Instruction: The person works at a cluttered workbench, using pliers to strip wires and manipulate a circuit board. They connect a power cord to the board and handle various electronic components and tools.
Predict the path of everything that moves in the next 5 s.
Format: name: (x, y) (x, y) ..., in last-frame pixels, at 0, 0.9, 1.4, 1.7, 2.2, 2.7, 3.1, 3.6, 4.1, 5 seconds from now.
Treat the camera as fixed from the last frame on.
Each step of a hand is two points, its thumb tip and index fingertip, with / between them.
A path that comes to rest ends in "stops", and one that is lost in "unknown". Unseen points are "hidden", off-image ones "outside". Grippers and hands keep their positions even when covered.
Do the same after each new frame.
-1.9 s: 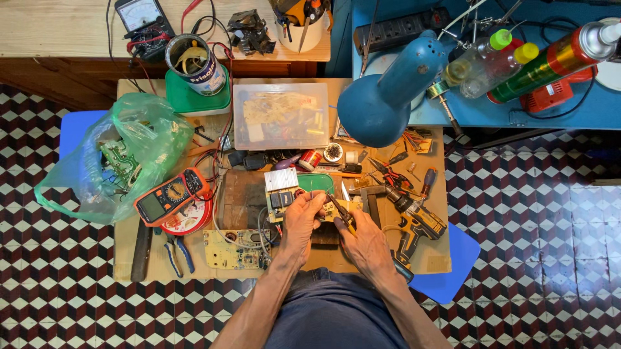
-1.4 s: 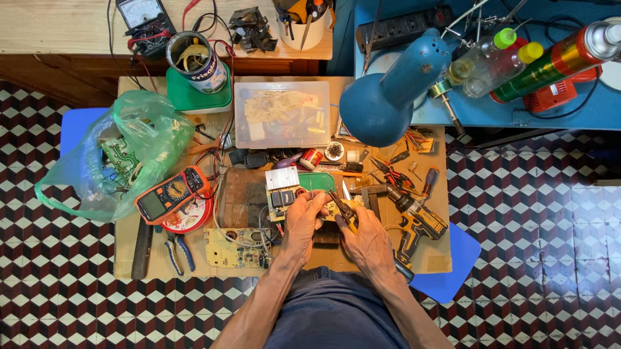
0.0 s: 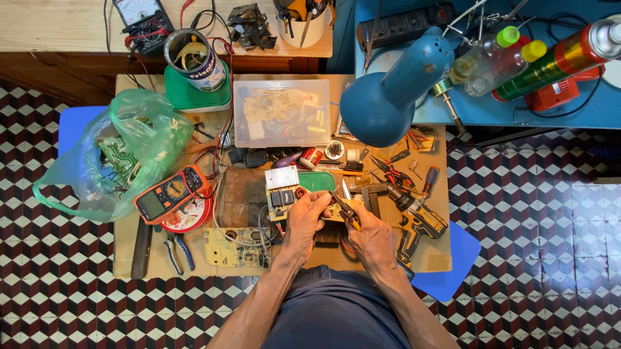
yellow-handled pliers: (346, 210) (401, 204) (392, 217) stops
orange digital multimeter: (172, 194) (172, 194) (172, 194) (172, 194) (172, 194) (172, 194) (172, 194) (172, 194) (172, 194) (189, 181)
grey power cord: (261, 226) (261, 226) (261, 226) (320, 214) (327, 216) (334, 218) (337, 219) (335, 217) (327, 215) (293, 268)
left hand: (327, 197)/(329, 197) (318, 208)/(328, 205) (310, 220)/(318, 227) (308, 224)/(315, 231) (316, 225)/(321, 228) (323, 223)/(324, 224) (324, 223)/(323, 222) (325, 222)/(328, 219) (303, 225)/(301, 218) (200, 200)/(179, 166)
right hand: (347, 219)/(351, 213) (396, 210)/(407, 214) (326, 227)/(326, 207) (324, 227)/(323, 218) (338, 220)/(337, 229) (339, 236)/(342, 220) (347, 219)/(341, 230) (349, 225)/(347, 222) (329, 214)/(328, 211) (258, 249)/(277, 228)

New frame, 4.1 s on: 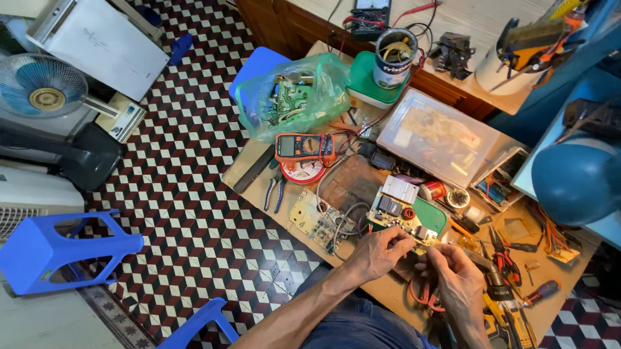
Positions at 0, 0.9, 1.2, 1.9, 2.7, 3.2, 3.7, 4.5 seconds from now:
orange digital multimeter: (305, 147) (319, 149) (347, 128) (349, 133) stops
round red and white tin lid: (303, 170) (303, 170) (303, 170) (298, 167) (254, 173) (252, 179) (301, 188) (295, 175)
round tin of screws: hidden hidden hidden (288, 179) (302, 162) (305, 164) (355, 199) (356, 182)
grey power cord: (419, 250) (361, 275) stops
left hand: (409, 243)/(406, 237) (315, 170)/(316, 135) (357, 143)/(341, 115) (292, 160)/(290, 149) (243, 151)/(246, 155) (237, 160)/(239, 163) (285, 168)/(285, 164) (339, 193)/(350, 184)
right hand: (432, 250)/(429, 247) (349, 238)/(373, 231) (329, 237)/(347, 238) (304, 182)/(318, 181) (308, 186)/(309, 197) (314, 191)/(303, 201) (350, 224)/(340, 222) (338, 229)/(344, 227)

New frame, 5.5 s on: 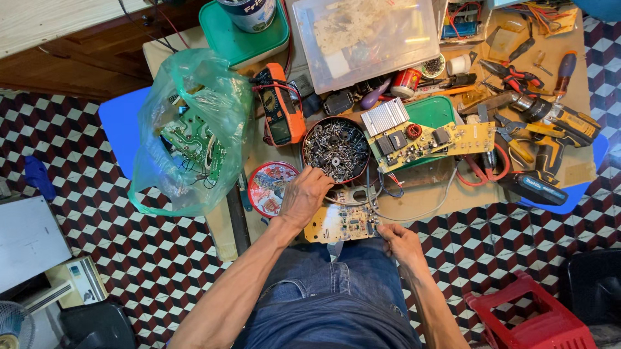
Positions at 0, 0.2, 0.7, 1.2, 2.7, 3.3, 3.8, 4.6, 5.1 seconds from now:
yellow circuit board with heatsink: (424, 141) (424, 141) (424, 141) (424, 141) (424, 141) (437, 145) (429, 144) (431, 144) (433, 140)
round tin of screws: (336, 150) (334, 153) (342, 150) (335, 152) (382, 10) stops
left hand: (330, 189)/(330, 184) (326, 188)/(327, 183) (321, 173)/(307, 166) (309, 169)/(312, 167) (369, 104)/(367, 115) (400, 137)/(384, 121) (396, 143)/(378, 127) (395, 142)/(379, 125) (398, 141)/(383, 122)
right hand: (380, 226)/(377, 231) (382, 225)/(378, 227) (392, 231)/(392, 227) (418, 220)/(417, 214) (468, 116)/(461, 110) (522, 93)/(517, 93) (524, 104)/(519, 100) (517, 83)/(520, 80) (477, 64)/(483, 59)

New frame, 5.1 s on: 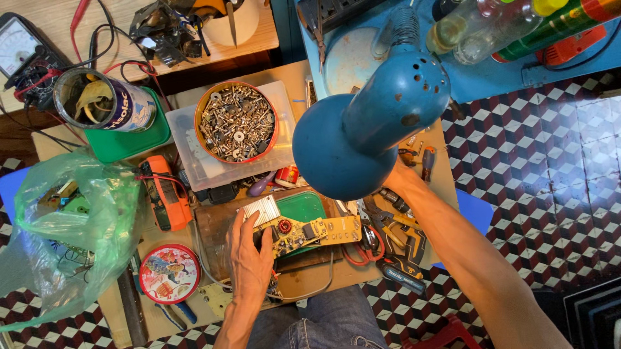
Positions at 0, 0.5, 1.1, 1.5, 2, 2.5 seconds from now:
yellow circuit board with heatsink: (296, 233) (297, 233) (282, 234) stops
metal tweezers: hidden hidden (408, 199) (302, 187) (266, 151) (247, 156)
left hand: (268, 232)/(255, 214) (269, 232)/(257, 215) (252, 136)/(241, 101) (255, 142)/(249, 111) (229, 143)/(220, 128) (258, 129)/(265, 117)
right hand: (349, 151)/(355, 146) (366, 154)/(376, 150) (392, 194)/(392, 191) (294, 190)/(299, 179) (256, 144)/(256, 135) (256, 161)/(242, 148)

